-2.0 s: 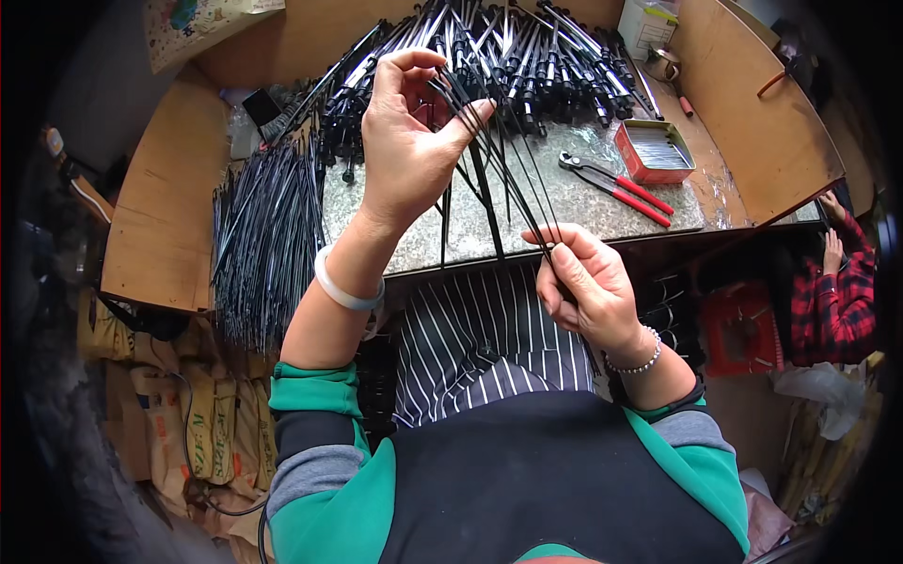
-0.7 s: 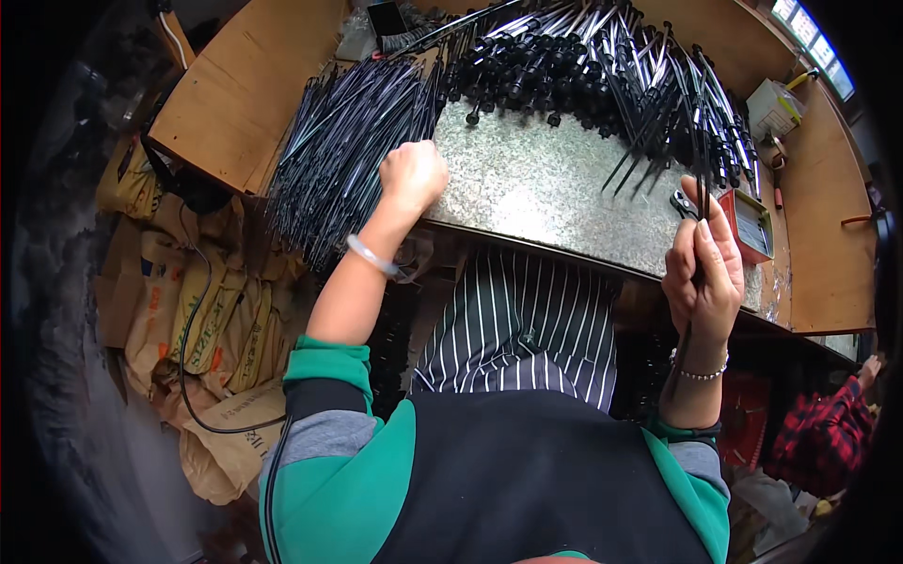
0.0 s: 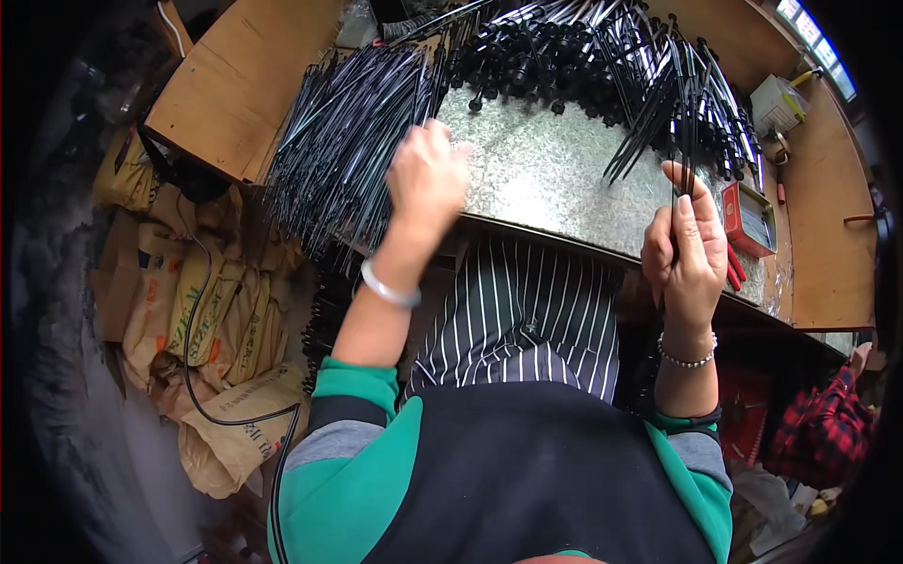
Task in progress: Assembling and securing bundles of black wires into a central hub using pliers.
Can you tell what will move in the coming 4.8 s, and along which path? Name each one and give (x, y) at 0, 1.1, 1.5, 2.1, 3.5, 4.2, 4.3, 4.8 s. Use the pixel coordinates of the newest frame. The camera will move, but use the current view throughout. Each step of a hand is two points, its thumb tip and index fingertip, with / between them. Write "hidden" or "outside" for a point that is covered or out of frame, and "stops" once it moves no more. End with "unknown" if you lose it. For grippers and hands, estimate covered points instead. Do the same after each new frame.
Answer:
bundle of black umbrella ribs: (683, 162) (709, 181) (661, 134) (647, 224) stops
left hand: (463, 145)/(443, 137) (565, 211)/(576, 221) (671, 75)/(686, 92) (650, 208)/(669, 197) (639, 217)/(670, 226) (639, 223)/(680, 235) stops
right hand: (684, 200)/(666, 165) (720, 221)/(695, 189) (676, 323)/(662, 305) (663, 234)/(664, 232) (666, 227)/(668, 218) (737, 206)/(739, 202) (734, 208)/(736, 205) (700, 251)/(703, 240)

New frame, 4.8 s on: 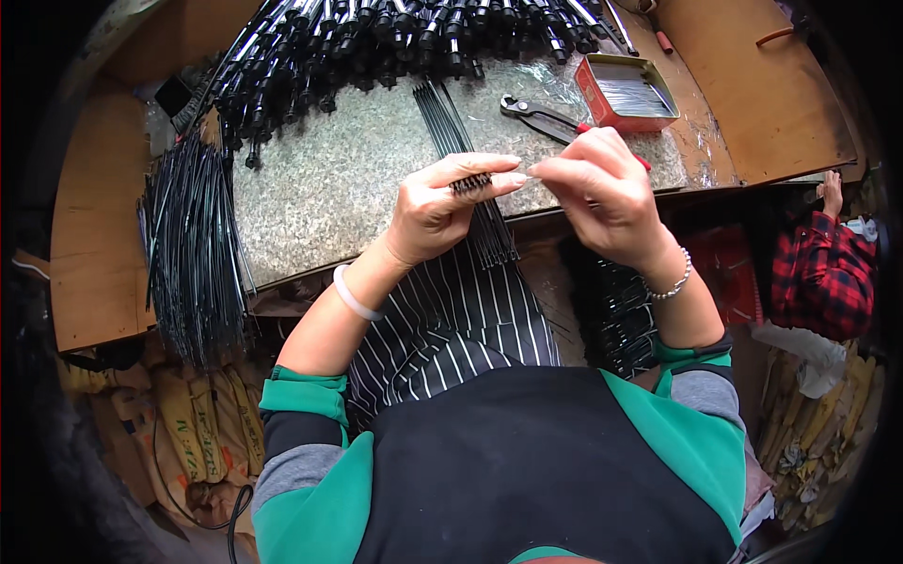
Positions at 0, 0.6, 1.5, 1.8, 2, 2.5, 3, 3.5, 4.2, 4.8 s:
bundle of black umbrella ribs: (467, 176) (468, 177) (470, 177) (470, 178) (470, 180) (473, 179) (473, 181) (476, 181) (477, 183) (483, 216)
thin silver wire pin: (528, 173) (499, 174) (498, 172) (495, 171) (487, 179) (490, 182) (471, 186) (475, 189) (479, 234) (537, 296)
right hand: (552, 180)/(542, 170) (525, 187)/(511, 171) (525, 184)/(510, 169) (526, 180)/(512, 163) (525, 180)/(509, 166) (527, 194)/(510, 179) (525, 189)/(491, 174) (521, 193)/(487, 175) (503, 233)/(497, 218) (624, 87)/(627, 85)

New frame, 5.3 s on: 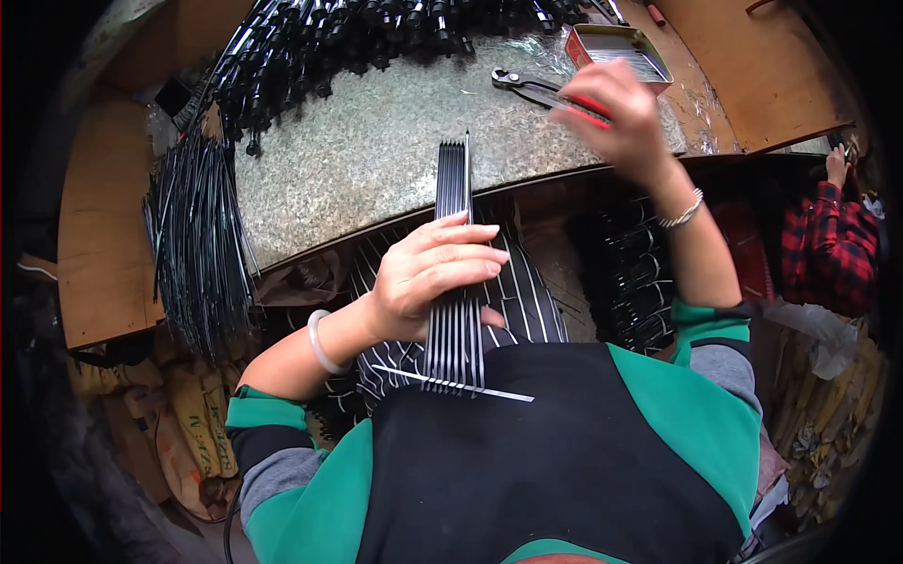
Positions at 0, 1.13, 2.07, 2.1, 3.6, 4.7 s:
bundle of black umbrella ribs: (454, 265) (431, 279) (427, 278) (427, 278) (412, 279) (413, 281)
thin silver wire pin: (451, 384) (398, 403) (378, 403) (378, 404) (348, 397) (350, 397)
thin silver wire pin: hidden hidden (506, 168) (506, 169) (492, 177) (485, 172)
left hand: (495, 321)/(500, 265) (461, 339)/(468, 277) (442, 331)/(451, 282) (440, 332)/(449, 283) (421, 341)/(438, 296) (425, 339)/(437, 291)
right hand: (560, 113)/(568, 89) (623, 56)/(627, 50) (534, 184)/(525, 169) (533, 185)/(524, 169) (521, 198)/(503, 176) (517, 208)/(491, 170)

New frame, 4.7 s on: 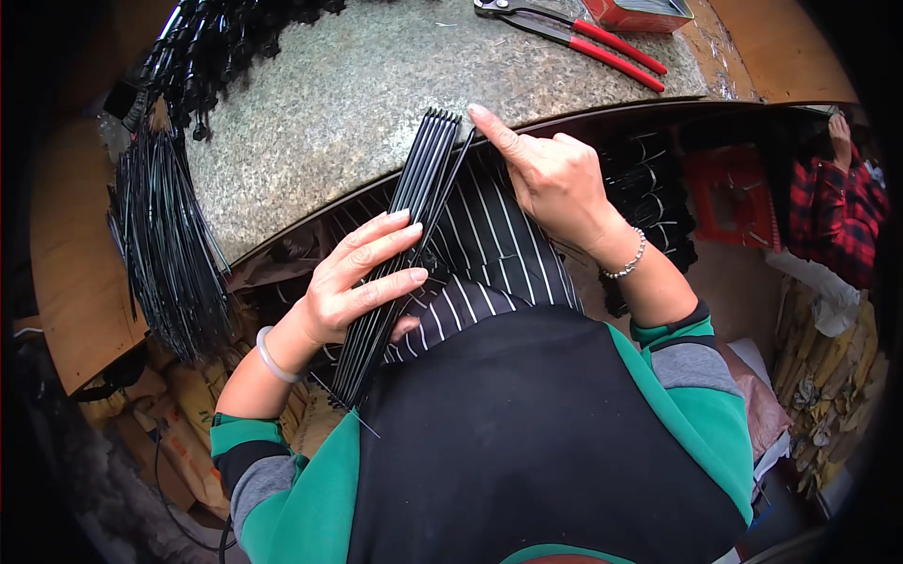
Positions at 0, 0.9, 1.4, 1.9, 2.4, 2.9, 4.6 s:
thin silver wire pin: (470, 118) (477, 122) (492, 131) (481, 126) (473, 122) (473, 120) (477, 128)
right hand: (512, 157)/(477, 115) (513, 154)/(482, 113) (519, 152)/(495, 124) (517, 157)/(487, 121) (515, 154)/(483, 118) (513, 155)/(483, 119) (515, 143)/(474, 114)

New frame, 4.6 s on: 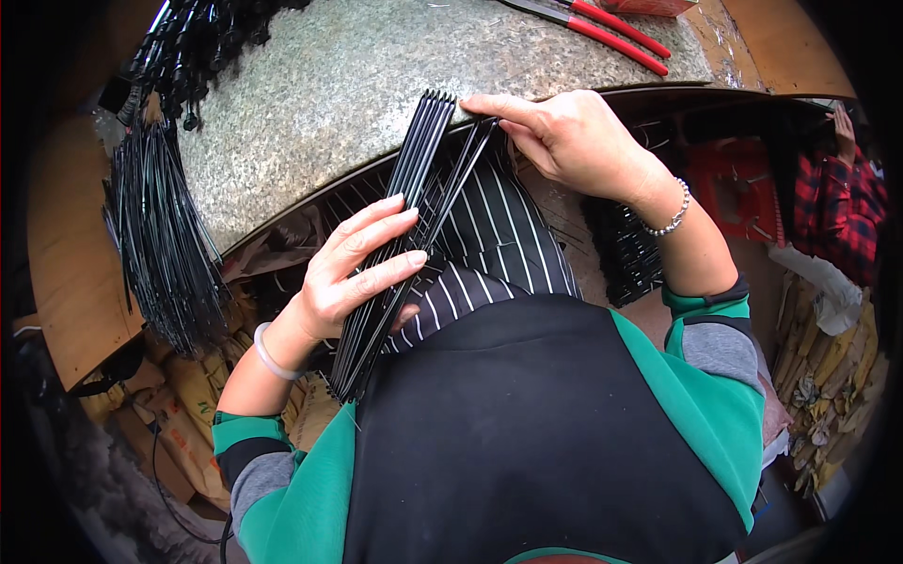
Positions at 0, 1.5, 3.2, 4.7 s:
right hand: (510, 125)/(466, 96) (514, 123)/(470, 89) (526, 137)/(482, 97) (514, 128)/(472, 93)

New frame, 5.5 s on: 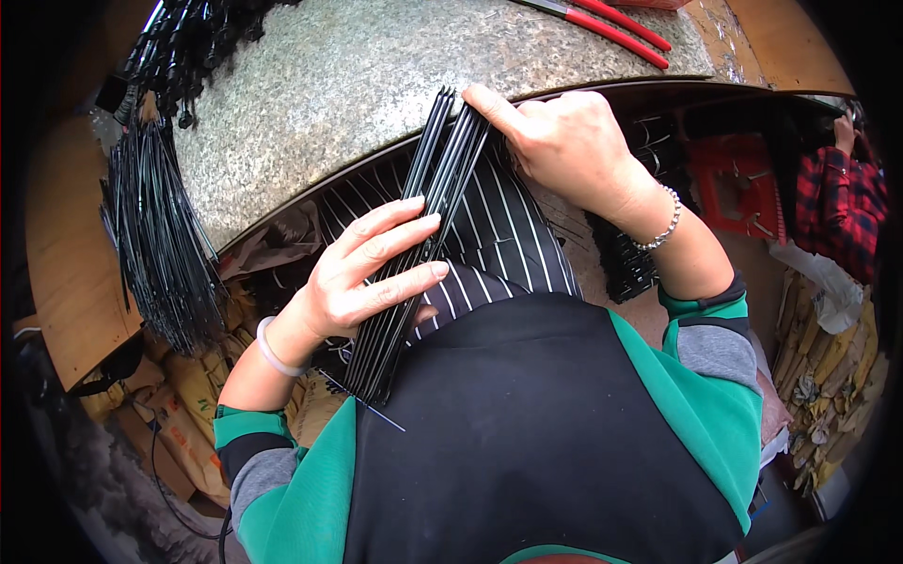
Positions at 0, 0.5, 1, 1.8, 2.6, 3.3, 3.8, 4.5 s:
thin silver wire pin: (468, 102) (471, 101) (468, 99) (464, 102) (473, 104) (492, 105) (481, 102) (484, 102)
right hand: (517, 127)/(469, 88) (512, 122)/(467, 86) (507, 119)/(467, 84) (515, 128)/(464, 88) (507, 120)/(465, 81) (523, 107)/(508, 121) (507, 104)/(490, 127) (507, 100)/(500, 132)

